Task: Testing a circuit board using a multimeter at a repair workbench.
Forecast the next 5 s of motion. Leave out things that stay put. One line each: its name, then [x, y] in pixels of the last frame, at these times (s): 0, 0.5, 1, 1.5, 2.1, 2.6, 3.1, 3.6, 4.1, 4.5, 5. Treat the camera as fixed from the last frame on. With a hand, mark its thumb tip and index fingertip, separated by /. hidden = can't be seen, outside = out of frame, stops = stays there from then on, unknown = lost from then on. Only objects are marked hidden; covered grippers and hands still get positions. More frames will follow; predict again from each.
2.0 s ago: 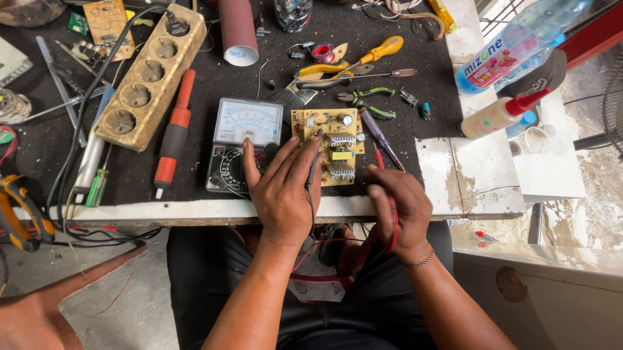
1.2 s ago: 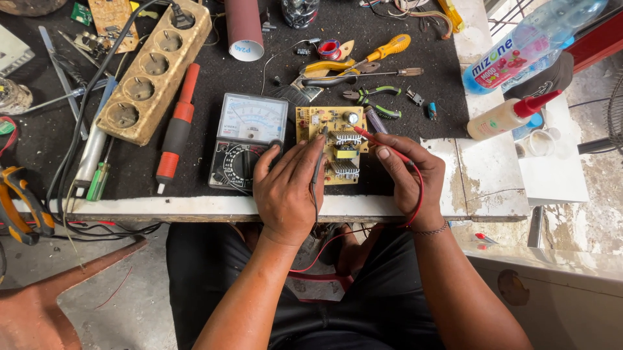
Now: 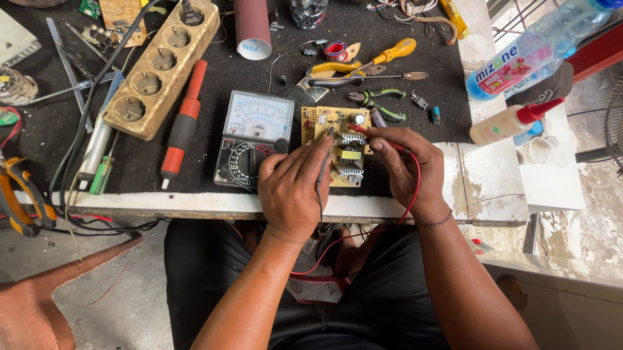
yellow circuit board with heatsinks: [344, 147] [344, 147] [344, 147] [344, 147] [344, 148] [353, 138] [345, 140] [342, 147] stops
red multimeter probe: [366, 133] [367, 135] [367, 135] [366, 137] [367, 101] [416, 107] [366, 157] [396, 141] [384, 158] [386, 151] [388, 150]
black multimeter probe: [323, 162] [324, 164] [323, 164] [323, 165] [314, 166] [307, 168] [311, 167] [314, 171] [367, 200] [371, 189] [373, 188]
left hand: [329, 156]/[332, 134] [330, 157]/[334, 136] [330, 156]/[334, 136] [330, 156]/[334, 137] [320, 158]/[325, 137] [314, 164]/[313, 140] [318, 163]/[314, 139] [323, 168]/[321, 143] [347, 194]/[361, 185] [247, 171]/[255, 152] [261, 172]/[244, 155]
right hand: [373, 139]/[369, 131] [374, 141]/[370, 136] [373, 141]/[369, 137] [375, 143]/[370, 137] [356, 154]/[366, 109] [372, 159]/[405, 118] [340, 183]/[356, 168] [344, 185]/[381, 156] [365, 180]/[362, 177] [372, 172]/[368, 172] [371, 170]/[371, 169]

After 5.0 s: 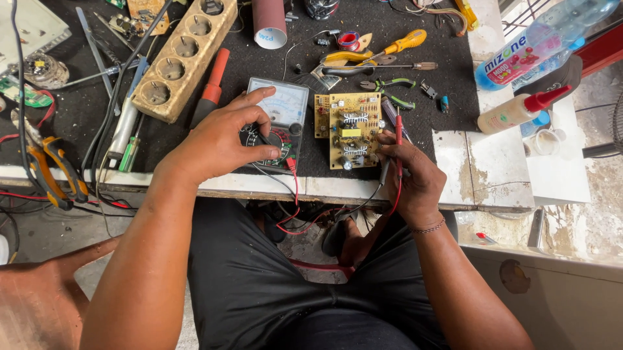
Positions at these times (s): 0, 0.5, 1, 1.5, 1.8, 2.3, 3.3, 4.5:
red multimeter probe: [399, 133] [399, 132] [391, 161] [408, 175] [393, 182] [384, 182] [381, 183] [379, 178]
black multimeter probe: [385, 170] [384, 170] [371, 215] [351, 194] [347, 202] stops
left hand: [278, 154]/[262, 137] [275, 153]/[263, 134] [377, 205]/[388, 191] [355, 204]/[364, 190] [356, 197]/[362, 182] [355, 192]/[361, 178] [353, 192]/[358, 177] [355, 189]/[356, 176]
right hand: [382, 153]/[382, 151] [384, 153]/[383, 152] [368, 192]/[370, 181] [426, 194]/[410, 173] [406, 201]/[393, 182] [386, 195]/[385, 184] [381, 194]/[381, 183] [380, 189]/[378, 179]

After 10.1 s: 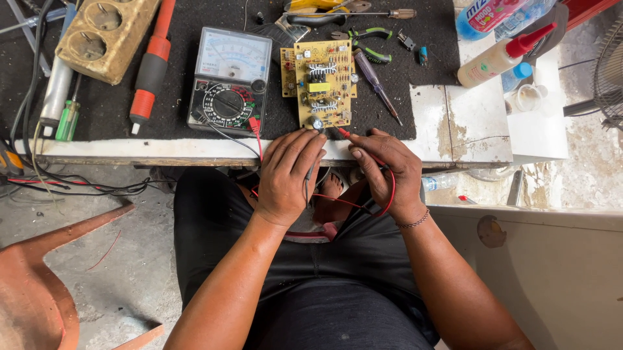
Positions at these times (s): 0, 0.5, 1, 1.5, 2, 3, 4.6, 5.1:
red multimeter probe: [351, 138] [351, 139] [351, 138] [350, 137] [349, 138] [350, 139] [406, 109] [391, 114]
black multimeter probe: [312, 160] [312, 160] [312, 160] [313, 160] [312, 160] [312, 160] [385, 140] [369, 143]
right hand: [355, 150]/[353, 138] [355, 150]/[352, 138] [355, 150]/[352, 137] [350, 149]/[349, 137] [349, 150]/[348, 137] [350, 151]/[349, 140] [411, 113]/[405, 121] [387, 119]/[387, 132]

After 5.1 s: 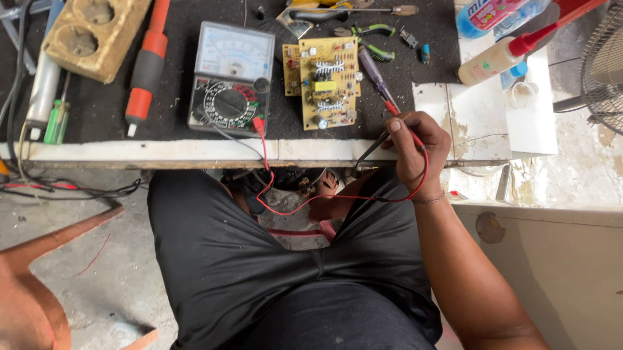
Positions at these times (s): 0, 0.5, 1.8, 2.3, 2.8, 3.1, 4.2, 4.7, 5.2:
yellow circuit board with heatsinks: [328, 84] [328, 84] [334, 84] [342, 76] [364, 90] [358, 99] [353, 83] [353, 82] [352, 77]

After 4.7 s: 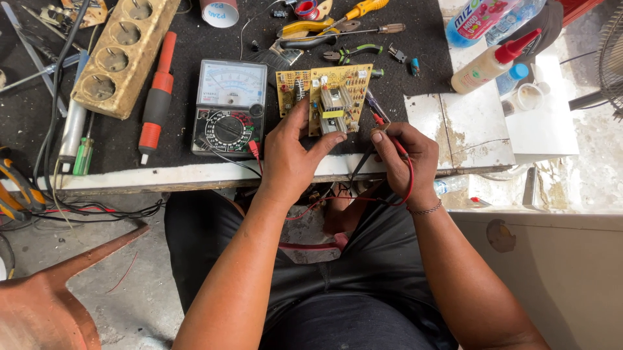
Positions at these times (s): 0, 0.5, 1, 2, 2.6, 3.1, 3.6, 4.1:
yellow circuit board with heatsinks: [338, 100] [337, 95] [338, 100] [342, 116] [340, 110] [340, 108] [331, 95] [331, 95]
left hand: [345, 132]/[312, 90] [343, 126]/[311, 87] [348, 132]/[314, 94] [342, 146]/[320, 107] [345, 137]/[317, 98] [344, 141]/[315, 98] [340, 125]/[304, 92] [341, 124]/[303, 92]

